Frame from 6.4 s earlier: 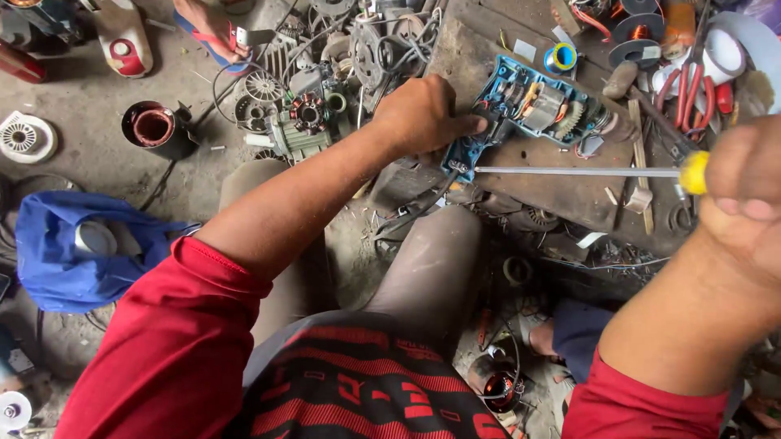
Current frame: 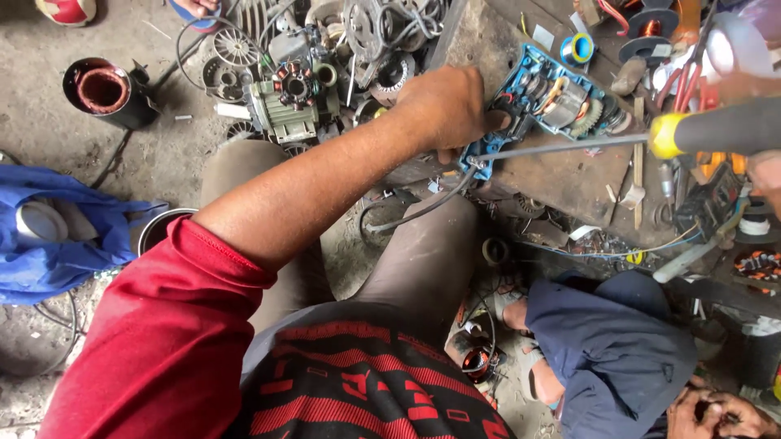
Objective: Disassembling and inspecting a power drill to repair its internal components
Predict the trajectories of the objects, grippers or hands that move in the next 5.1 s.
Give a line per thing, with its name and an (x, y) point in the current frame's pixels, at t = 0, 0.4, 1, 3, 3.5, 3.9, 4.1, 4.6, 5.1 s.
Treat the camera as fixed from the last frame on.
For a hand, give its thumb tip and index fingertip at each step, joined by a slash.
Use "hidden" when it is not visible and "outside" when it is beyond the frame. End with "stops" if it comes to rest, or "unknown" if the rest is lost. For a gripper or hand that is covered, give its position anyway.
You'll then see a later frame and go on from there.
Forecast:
long screwdriver with yellow and black handle: hidden (670, 150) (721, 328) hidden hidden hidden hidden hidden hidden
teal drill housing cover: hidden hidden hidden hidden (453, 279) (453, 279) (453, 279) (481, 277) (670, 220)
blue drill body with motor and cord: (549, 104) (562, 107) (562, 156) stops
left hand: (510, 121)/(468, 121) (521, 119)/(475, 137) (498, 63)/(469, 97) (148, 283)/(148, 294) (164, 198)/(153, 204) (263, 153)/(263, 146) (300, 172)/(274, 146) (304, 196)/(287, 155) (405, 174)/(405, 146)

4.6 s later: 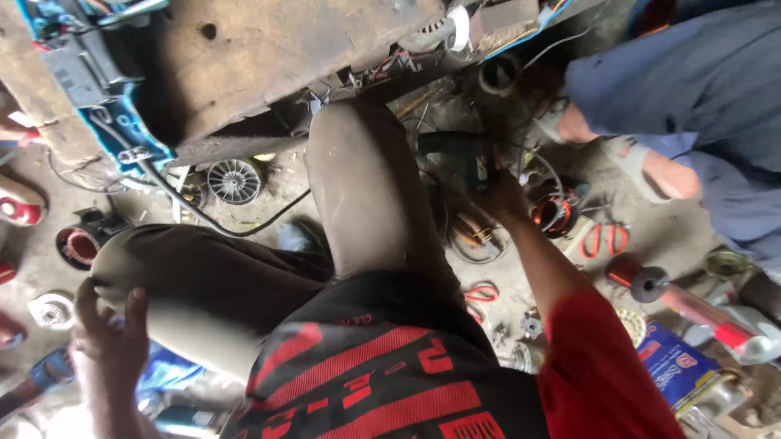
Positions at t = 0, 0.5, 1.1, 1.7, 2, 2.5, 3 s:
teal drill housing cover: (461, 156) outside outside outside outside outside outside
left hand: (139, 295)/(91, 278) (86, 270)/(50, 248) (18, 327)/(20, 296) outside/(1, 152) outside/(6, 131) (10, 179)/(22, 118) (67, 233)/(161, 222)
right hand: (465, 198)/(496, 156) (459, 95)/outside outside outside outside outside (80, 54)/outside

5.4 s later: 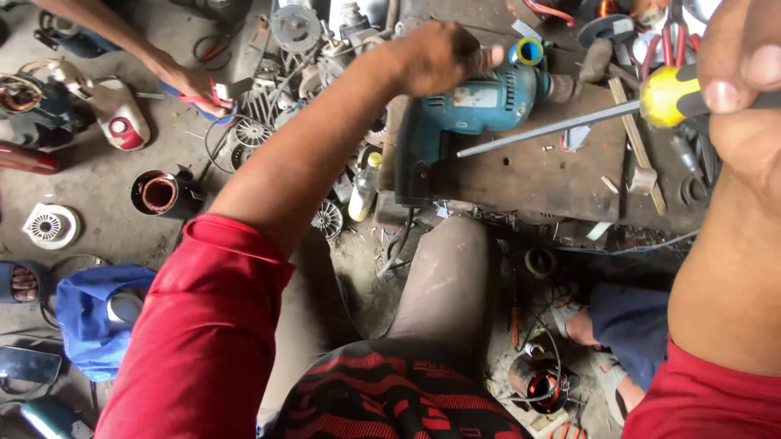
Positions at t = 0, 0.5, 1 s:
long screwdriver with yellow and black handle: (641, 105) (557, 124) (563, 124)
blue drill body with motor and cord: (470, 112) (452, 117) (450, 115)
left hand: (507, 56)/(465, 82) (483, 118)/(458, 88) (483, 118)/(455, 89)
right hand: (751, 70)/(762, 69) (633, 133)/(665, 90) (633, 127)/(684, 113)

